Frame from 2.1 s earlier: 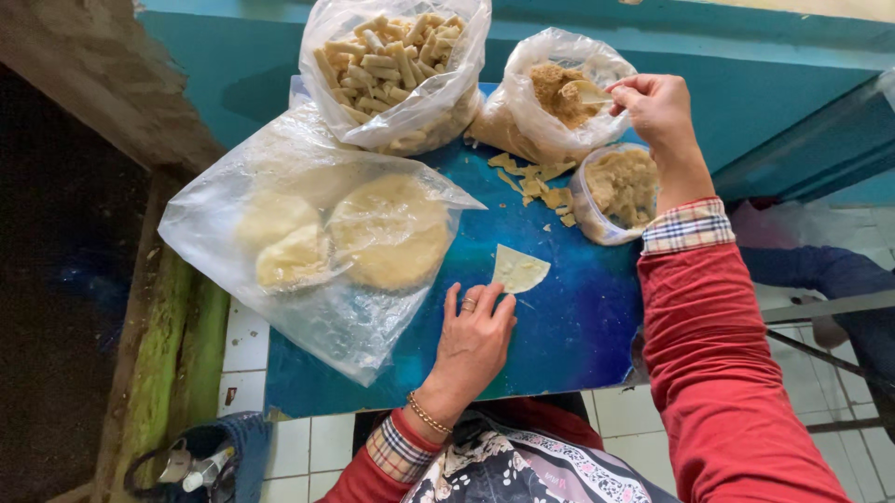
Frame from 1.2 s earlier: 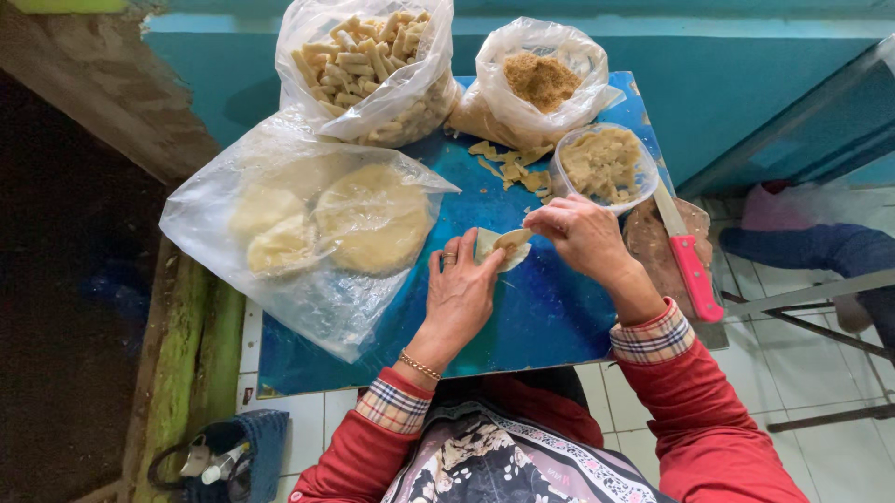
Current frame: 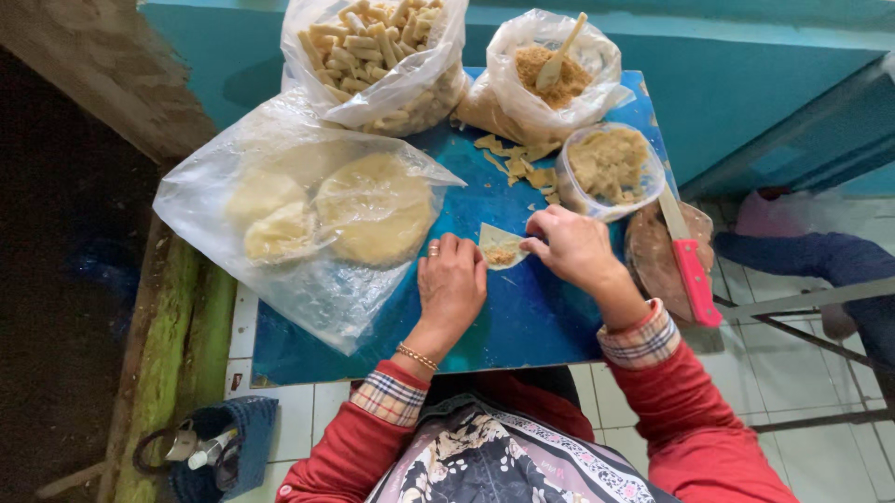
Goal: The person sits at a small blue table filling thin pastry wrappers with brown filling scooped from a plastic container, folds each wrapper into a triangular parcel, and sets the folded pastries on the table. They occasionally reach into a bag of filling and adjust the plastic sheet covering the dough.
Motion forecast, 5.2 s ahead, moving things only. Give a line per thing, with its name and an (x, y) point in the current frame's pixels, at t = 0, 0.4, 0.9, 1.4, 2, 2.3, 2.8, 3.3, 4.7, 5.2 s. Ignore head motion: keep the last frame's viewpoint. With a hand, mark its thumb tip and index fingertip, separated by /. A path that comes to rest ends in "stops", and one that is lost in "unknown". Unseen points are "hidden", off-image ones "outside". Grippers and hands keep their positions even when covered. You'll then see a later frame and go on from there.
triangular pastry wrapper: (501, 249) (497, 244) (492, 241) (493, 244) (491, 263) (489, 261) (489, 259) (489, 257) (485, 188) (487, 192)
left hand: (485, 263)/(476, 260) (478, 256)/(468, 254) (495, 262)/(492, 257) (493, 263)/(490, 262) (496, 291)/(483, 284) (488, 277)/(480, 279) (488, 276)/(482, 274) (483, 263)/(483, 265) (471, 330)/(479, 309) (471, 338)/(475, 321)
right hand: (521, 243)/(533, 237) (522, 244)/(527, 231) (505, 261)/(503, 249) (505, 268)/(505, 256) (499, 282)/(501, 274) (497, 272)/(499, 267) (495, 268)/(496, 261) (495, 267)/(497, 261) (477, 114)/(474, 109) (485, 195)/(486, 188)

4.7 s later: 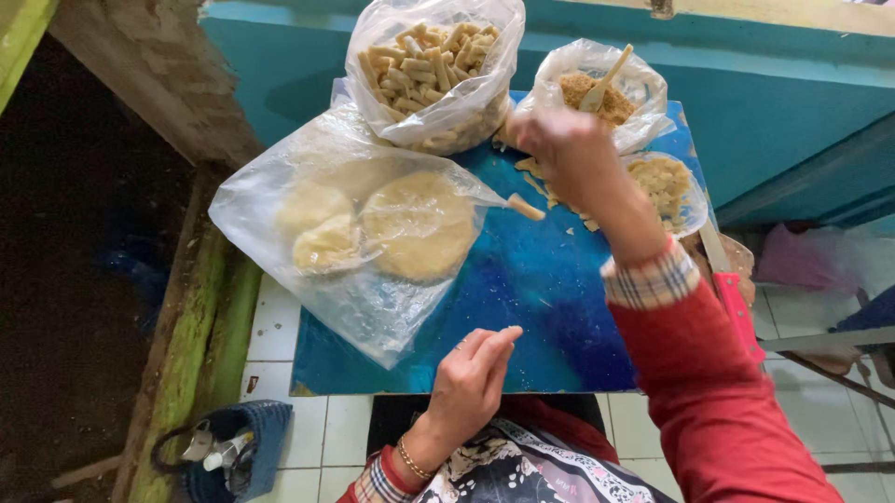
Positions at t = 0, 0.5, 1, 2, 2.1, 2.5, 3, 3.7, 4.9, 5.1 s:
clear plastic bag of round pastry sheets: (354, 231) (354, 231) (354, 231) (388, 216) (400, 212) (470, 244) (486, 281) (489, 296) (485, 275) (493, 276)
wedge-shaped stack of wrappers: (324, 245) (324, 245) (324, 245) (377, 255) (384, 249) (484, 290) (488, 285) (493, 295) hidden hidden
left hand: (507, 349)/(517, 328) (507, 356)/(512, 340) (416, 321)/(411, 293) (301, 235)/(230, 222) (316, 239)/(265, 220) (418, 309)/(391, 313) (405, 340)/(398, 347) (500, 426)/(516, 408) (525, 395)/(532, 396) (528, 402)/(532, 400)
right hand: (524, 136)/(521, 132) (520, 215)/(521, 207) (459, 91)/(463, 55) (472, 274)/(479, 272) (491, 254)/(486, 253) (616, 271)/(602, 268) (632, 291)/(635, 264) (645, 396)/(645, 380) (492, 280)/(500, 242) (499, 313)/(511, 286)

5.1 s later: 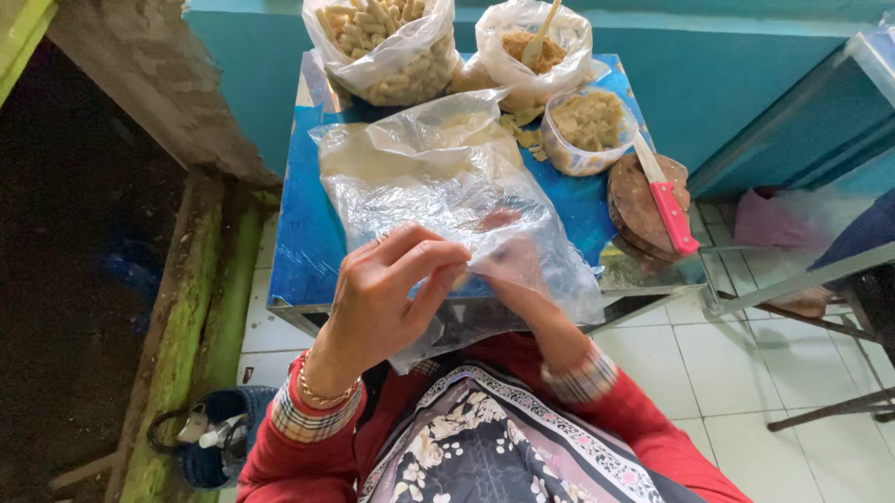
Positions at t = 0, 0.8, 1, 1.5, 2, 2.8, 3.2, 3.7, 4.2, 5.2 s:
clear plastic bag of round pastry sheets: (445, 203) (422, 246) (423, 260) (435, 255) (433, 256) (431, 269) (430, 246) (406, 209) (374, 212) (315, 192)
wedge-shaped stack of wrappers: hidden (523, 95) (496, 103) (545, 208) (555, 207) stops
left hand: (460, 265)/(459, 254) (391, 416)/(392, 414) (361, 344)/(363, 322) (382, 270)/(356, 259) (401, 321)/(408, 303) (386, 354)/(396, 319) (336, 306)/(356, 304) (302, 214)/(312, 212) (317, 219)/(302, 211) (219, 162)/(239, 159)
right hand: (464, 257)/(473, 232) (544, 80)/(531, 69) (523, 85)/(521, 79) (576, 185)/(570, 181) (512, 270)/(551, 242) (557, 328)/(547, 303) (565, 260)/(571, 257) (515, 281)/(509, 272) (419, 334)/(410, 304) (512, 230)/(546, 177)

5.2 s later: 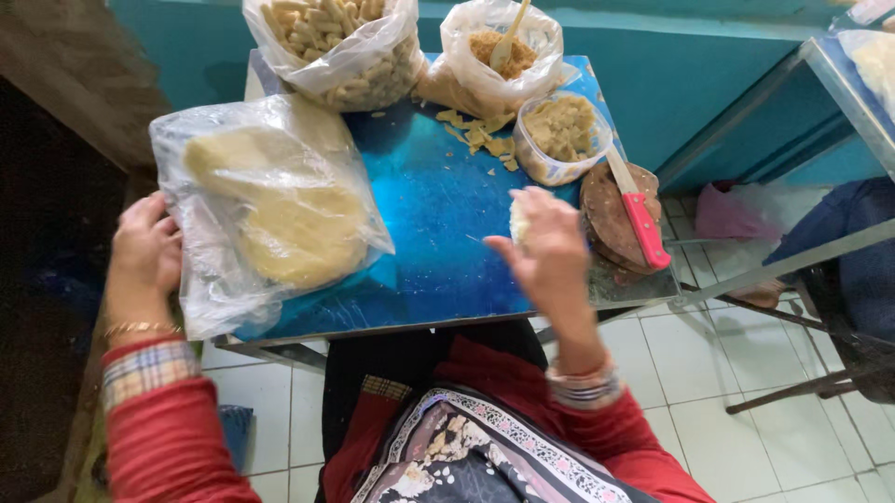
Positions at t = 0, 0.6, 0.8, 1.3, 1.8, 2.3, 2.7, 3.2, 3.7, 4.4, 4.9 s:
wedge-shaped stack of wrappers: (520, 219) (519, 220) (484, 208) (405, 155) stops
triangular pastry wrapper: hidden hidden hidden hidden hidden (442, 153) (455, 250) (465, 256) stops
left hand: (157, 174)/(182, 169) (170, 189)/(129, 183) (203, 192)/(176, 168) (392, 195)/(397, 182) (412, 237)/(418, 198) (413, 224)/(411, 180) (430, 245)/(438, 219) (443, 291)/(451, 269) stops
right hand: (484, 242)/(518, 189) (507, 252)/(530, 193) (491, 241)/(488, 184) (426, 198)/(406, 112) (427, 164)/(430, 160) (460, 146)/(453, 141) (476, 267)/(465, 258) (559, 206)/(570, 193) (544, 202)/(549, 177) (553, 188)/(564, 172) (473, 224)/(474, 215)

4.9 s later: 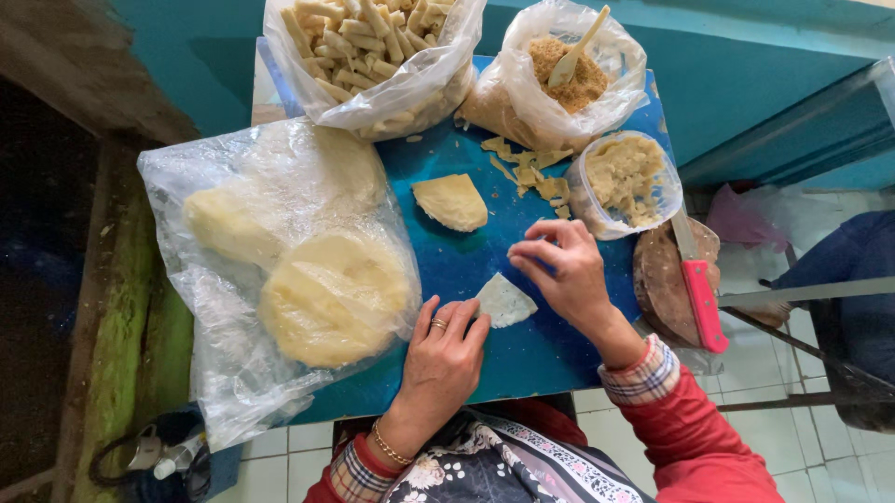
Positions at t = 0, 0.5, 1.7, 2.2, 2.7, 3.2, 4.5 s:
small cream plastic spoon: (575, 53) (575, 53) (583, 79) (518, 277) (512, 297) (530, 276) hidden
left hand: (477, 341)/(483, 316) (477, 340)/(483, 317) (476, 340)/(485, 315) (471, 332)/(479, 316) (478, 334)/(498, 297) (481, 334)/(497, 305) (468, 307)/(468, 303)
right hand: (511, 264)/(514, 256) (607, 206)/(609, 202) (600, 75)/(600, 72) (536, 270)/(536, 264) (537, 297)/(522, 284) (549, 275)/(544, 264) (515, 304)/(523, 293)

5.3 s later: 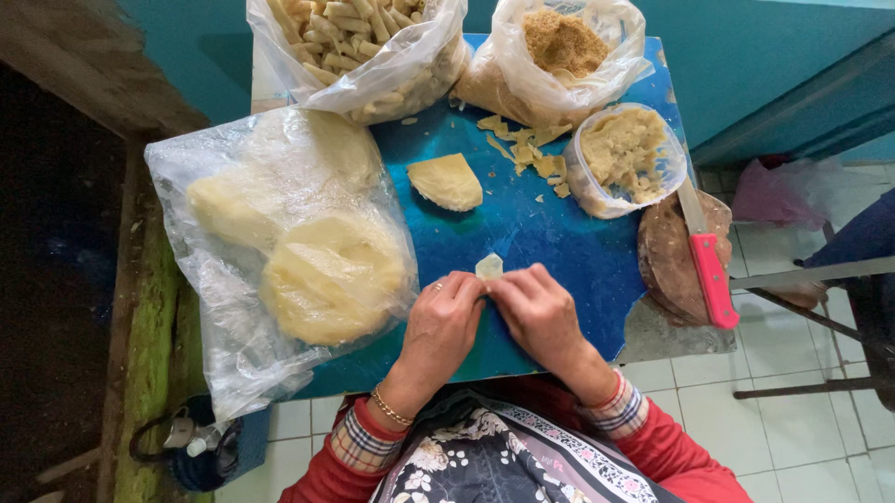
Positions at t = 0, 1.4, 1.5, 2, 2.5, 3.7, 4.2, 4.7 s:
triangular pastry wrapper: (489, 271) (495, 294) (496, 294) (496, 293) (493, 289) hidden hidden hidden
right hand: (496, 295)/(493, 281) (505, 316)/(507, 305) (501, 313)/(504, 304) (505, 307)/(509, 299) (503, 303)/(501, 281) (620, 216)/(621, 187) (452, 179)/(458, 171) (492, 139)/(484, 145)

